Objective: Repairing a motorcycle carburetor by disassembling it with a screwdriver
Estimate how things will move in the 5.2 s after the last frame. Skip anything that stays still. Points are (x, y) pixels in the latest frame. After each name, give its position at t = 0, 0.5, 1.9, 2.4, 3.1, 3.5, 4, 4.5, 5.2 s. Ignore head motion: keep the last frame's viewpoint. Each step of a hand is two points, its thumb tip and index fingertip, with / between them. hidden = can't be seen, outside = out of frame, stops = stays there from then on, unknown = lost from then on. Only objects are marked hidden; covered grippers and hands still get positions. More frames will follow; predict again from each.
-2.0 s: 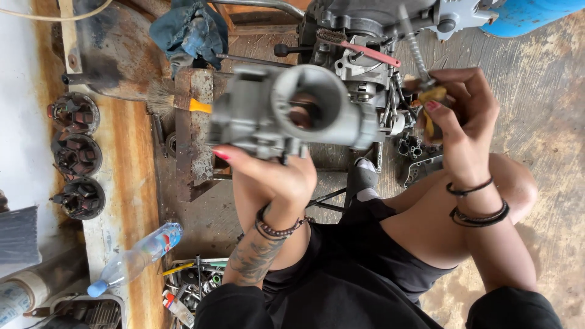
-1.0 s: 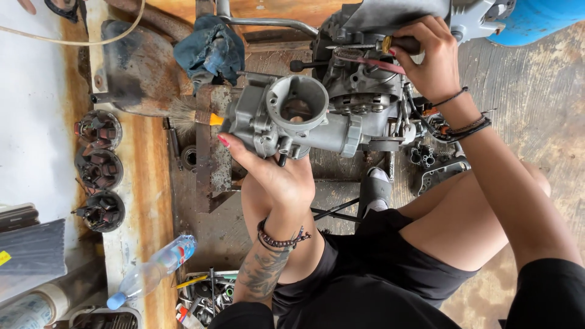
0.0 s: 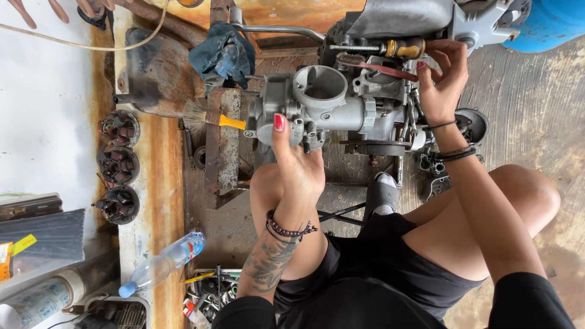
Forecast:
grey metal carburetor body: (309, 108) (345, 115) (345, 109) (348, 109) (339, 112) stops
grey carburetor screw cap: (369, 114) hidden (408, 116) (409, 117) (397, 118) stops
left hand: (280, 121)/(284, 108) (338, 137)/(322, 123) (304, 108)/(329, 94) (307, 107)/(334, 97) (298, 106)/(324, 91) (297, 109)/(321, 97) (297, 114)/(318, 103) (299, 107)/(323, 96) (300, 105)/(325, 91)
right hand: (425, 65)/(435, 51) (412, 113)/(387, 108) (398, 140)/(418, 100) (397, 137)/(417, 97) (380, 163)/(410, 96) (383, 145)/(395, 113) (399, 144)/(403, 104) (396, 132)/(400, 99) (389, 144)/(404, 105)

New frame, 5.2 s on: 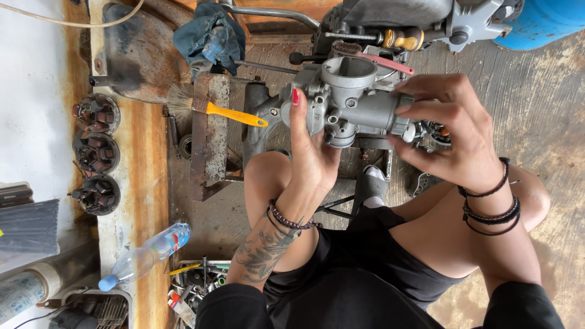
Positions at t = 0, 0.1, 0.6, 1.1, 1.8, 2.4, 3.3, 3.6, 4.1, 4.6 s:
grey metal carburetor body: (340, 102) (340, 102) (343, 104) (342, 103) (338, 102) (332, 105) (346, 115) (345, 115) (316, 107) (289, 105)
grey carburetor screw cap: (402, 113) (401, 113) (407, 114) (406, 117) (413, 109) (425, 138) hidden hidden (404, 132) (449, 130)
shiny cylindrical throttle slide: hidden hidden hidden hidden hidden hidden hidden hidden (382, 125) (412, 118)
left hand: (297, 95)/(324, 81) (297, 96)/(324, 81) (301, 96)/(328, 91) (299, 97)/(329, 85) (296, 96)/(321, 83) (282, 92)/(331, 76) (371, 138)/(327, 91) (361, 133)/(317, 88) (277, 101)/(294, 99) (237, 105)/(258, 83)
right hand: (390, 140)/(409, 100) (387, 151)/(415, 86) (403, 128)/(412, 96) (387, 140)/(414, 88) (386, 140)/(417, 89) (414, 134)/(416, 106) (389, 105)/(366, 112) (389, 107)/(366, 117) (379, 145)/(388, 109) (424, 132)/(425, 107)

